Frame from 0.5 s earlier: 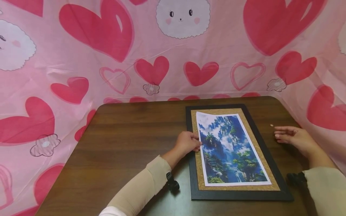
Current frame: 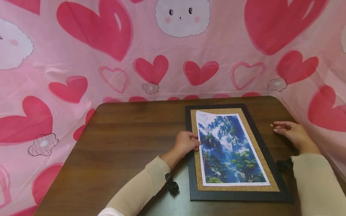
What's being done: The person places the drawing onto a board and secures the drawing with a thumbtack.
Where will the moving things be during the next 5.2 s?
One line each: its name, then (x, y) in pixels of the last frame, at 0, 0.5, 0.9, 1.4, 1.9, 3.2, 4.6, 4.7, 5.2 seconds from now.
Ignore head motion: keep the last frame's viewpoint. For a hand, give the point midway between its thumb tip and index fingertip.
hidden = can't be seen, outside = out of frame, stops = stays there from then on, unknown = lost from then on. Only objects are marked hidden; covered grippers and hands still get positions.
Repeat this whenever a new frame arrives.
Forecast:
small gold thumbtack: (271, 125) (269, 126) (268, 125) (270, 126) (266, 123) (234, 114) (226, 115) stops
right hand: (275, 127) (274, 126) (271, 126) (272, 127) (269, 123) (235, 114) (227, 115) stops

